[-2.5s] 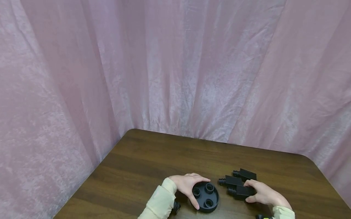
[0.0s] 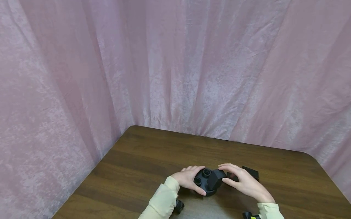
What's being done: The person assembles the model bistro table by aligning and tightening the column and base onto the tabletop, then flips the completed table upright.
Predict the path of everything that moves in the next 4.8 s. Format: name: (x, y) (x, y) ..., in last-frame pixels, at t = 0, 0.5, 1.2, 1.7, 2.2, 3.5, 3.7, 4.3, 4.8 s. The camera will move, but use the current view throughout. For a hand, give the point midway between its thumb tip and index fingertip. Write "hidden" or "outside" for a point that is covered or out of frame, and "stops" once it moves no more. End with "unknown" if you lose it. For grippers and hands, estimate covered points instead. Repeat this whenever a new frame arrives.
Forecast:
right hand: (218, 173) (221, 177) (209, 179) (211, 175) (208, 173) (221, 176) (221, 179) (215, 178) (221, 175)

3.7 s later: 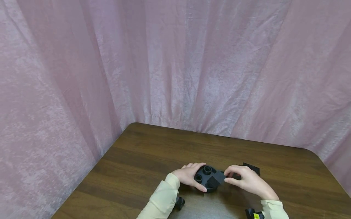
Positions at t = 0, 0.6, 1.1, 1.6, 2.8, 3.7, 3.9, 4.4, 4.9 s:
black table leg: (235, 175) (235, 175) (235, 175) (234, 175) (217, 169) (211, 168) stops
right hand: (222, 177) (216, 175) (222, 172) (231, 175) (216, 165) (214, 164) stops

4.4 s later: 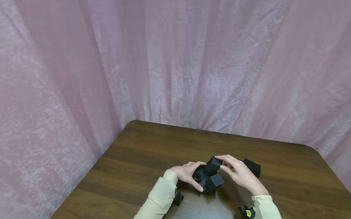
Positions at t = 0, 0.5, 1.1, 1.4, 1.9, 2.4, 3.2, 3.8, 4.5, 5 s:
right hand: (216, 162) (214, 162) (209, 164) (208, 162) (206, 162) (205, 160) (211, 156) (212, 158) (219, 161) (217, 166)

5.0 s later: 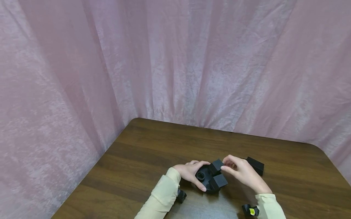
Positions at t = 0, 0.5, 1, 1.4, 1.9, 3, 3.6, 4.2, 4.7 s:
black table leg: (218, 182) (218, 182) (219, 183) (219, 182) (220, 184) (218, 185) (218, 186) (220, 175) (222, 170)
black table leg: (216, 167) (213, 169) (214, 166) (214, 166) (214, 162) (217, 165) (218, 166) (213, 158) (210, 156)
right hand: (220, 165) (210, 165) (210, 163) (209, 163) (207, 158) (218, 159) (218, 159) (252, 158) (255, 165)

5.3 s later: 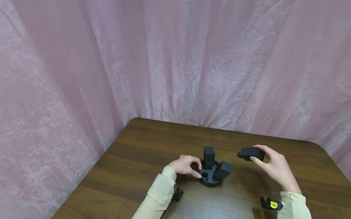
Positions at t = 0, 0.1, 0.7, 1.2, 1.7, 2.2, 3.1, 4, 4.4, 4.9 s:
round black tabletop: (211, 173) (211, 173) (215, 169) stops
black table leg: (223, 170) (224, 169) (224, 154) (226, 152) (225, 154) stops
black table leg: (251, 154) (249, 152) (224, 164) (218, 167) (216, 167) (215, 169) (213, 170) (216, 168) stops
left hand: (199, 173) (200, 174) (206, 175) (207, 175) (205, 172) stops
right hand: (249, 152) (247, 150) (223, 161) (217, 164) (216, 161) (218, 167) (209, 161) (222, 164) (221, 164) (221, 172)

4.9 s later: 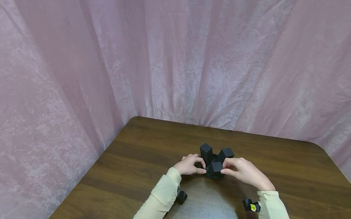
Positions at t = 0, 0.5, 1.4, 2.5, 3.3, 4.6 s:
black table leg: (225, 155) (226, 155) (226, 158) (228, 156) hidden (223, 184)
black table leg: (207, 153) (206, 153) (208, 153) (207, 153) hidden (202, 176)
black table leg: (215, 168) (213, 170) (214, 169) (218, 149) (218, 145) hidden
left hand: (204, 171) (203, 170) (204, 171) (205, 162) (207, 151) (206, 153)
right hand: (220, 171) (212, 164) (221, 177) (223, 168) (223, 156) (220, 156)

